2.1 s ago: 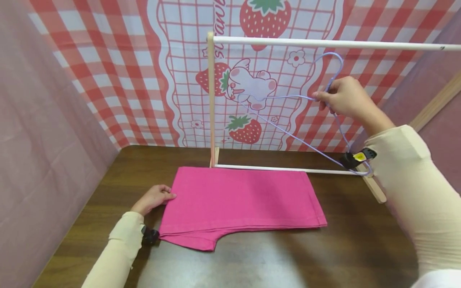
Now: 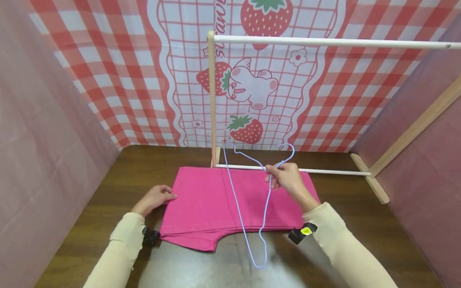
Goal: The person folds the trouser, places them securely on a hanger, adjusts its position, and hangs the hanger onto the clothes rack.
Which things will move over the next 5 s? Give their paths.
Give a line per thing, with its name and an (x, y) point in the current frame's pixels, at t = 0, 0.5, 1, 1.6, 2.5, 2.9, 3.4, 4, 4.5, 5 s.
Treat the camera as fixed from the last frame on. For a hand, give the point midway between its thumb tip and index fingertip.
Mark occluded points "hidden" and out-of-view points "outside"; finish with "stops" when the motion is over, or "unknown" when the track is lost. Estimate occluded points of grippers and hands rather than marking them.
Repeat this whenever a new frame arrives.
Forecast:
lavender wire hanger: (255, 190) (242, 192) (233, 195) stops
pink trousers: (242, 202) (242, 202) (242, 202) (241, 202) (241, 201) (244, 202) (249, 204) (252, 205) stops
left hand: (180, 195) (180, 195) (180, 195) (181, 196) (185, 190) (195, 187) (208, 187) (219, 193) (223, 194) (226, 195)
right hand: (270, 170) (258, 174) (251, 178) (250, 182) (250, 183) (249, 184) (249, 185) (249, 183) stops

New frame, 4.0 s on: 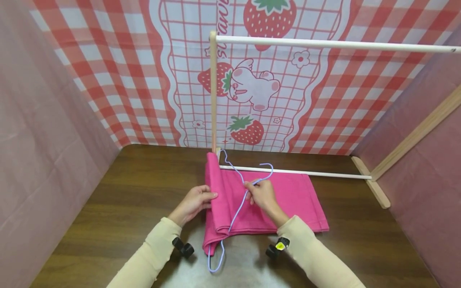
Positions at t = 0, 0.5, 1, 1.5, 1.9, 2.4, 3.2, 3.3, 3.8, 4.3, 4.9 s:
left hand: (219, 194) (223, 195) (226, 196) (233, 200) (236, 201) (232, 170) (237, 187) (239, 189) (239, 198) (241, 198) (222, 187)

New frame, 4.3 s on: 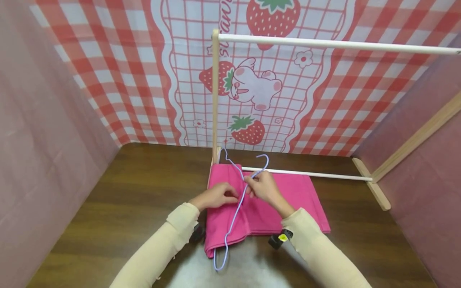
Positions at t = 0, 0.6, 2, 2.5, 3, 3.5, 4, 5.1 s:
lavender wire hanger: (237, 199) (236, 200) (224, 200) (217, 199) (210, 199) (207, 200) stops
left hand: (241, 198) (222, 187) (214, 174) stops
right hand: (249, 181) (249, 182) (229, 187) (219, 196) (213, 204) (212, 209) (209, 202) (246, 175)

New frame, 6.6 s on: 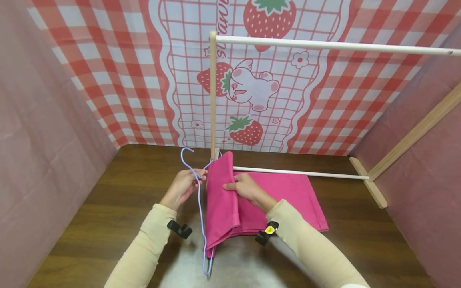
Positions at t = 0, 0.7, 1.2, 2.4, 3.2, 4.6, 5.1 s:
lavender wire hanger: (202, 201) (208, 198) (213, 195) (224, 194) (229, 197) (233, 197) (234, 199)
pink trousers: (252, 206) (249, 200) (258, 191) (283, 196) (283, 208) hidden (290, 208)
left hand: (210, 172) (214, 167) (211, 168) (225, 168) (227, 173) (231, 174) (232, 175)
right hand: (229, 188) (226, 168) (243, 155) (303, 175) (309, 203) unknown

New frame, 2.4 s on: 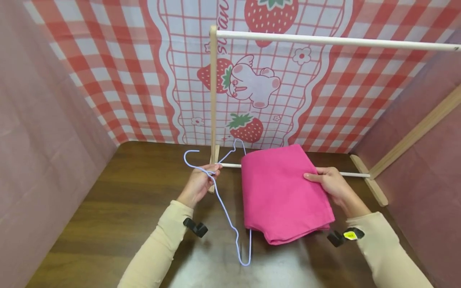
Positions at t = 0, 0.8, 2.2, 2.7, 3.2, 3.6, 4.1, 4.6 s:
lavender wire hanger: (225, 192) (229, 195) (233, 195) (235, 197) (233, 196) (232, 195) stops
pink trousers: (284, 194) (284, 206) hidden (291, 206) (289, 205) (289, 205) (287, 207) (287, 210)
left hand: (225, 166) (227, 171) stops
right hand: (305, 173) (310, 201) unknown

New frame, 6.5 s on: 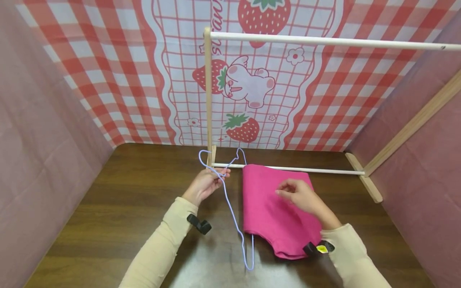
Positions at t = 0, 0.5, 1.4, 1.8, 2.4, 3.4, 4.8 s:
lavender wire hanger: (230, 196) (232, 197) (232, 198) (235, 197) (253, 174) (290, 114) (296, 99)
pink trousers: (282, 210) (282, 210) (282, 210) (284, 206) (269, 190) (271, 168) (284, 151)
left hand: (232, 170) (234, 170) (234, 171) (238, 167) (251, 139) (275, 78) (282, 78)
right hand: (280, 191) (258, 198) (231, 210) (235, 208) (252, 184) (297, 115) (324, 97)

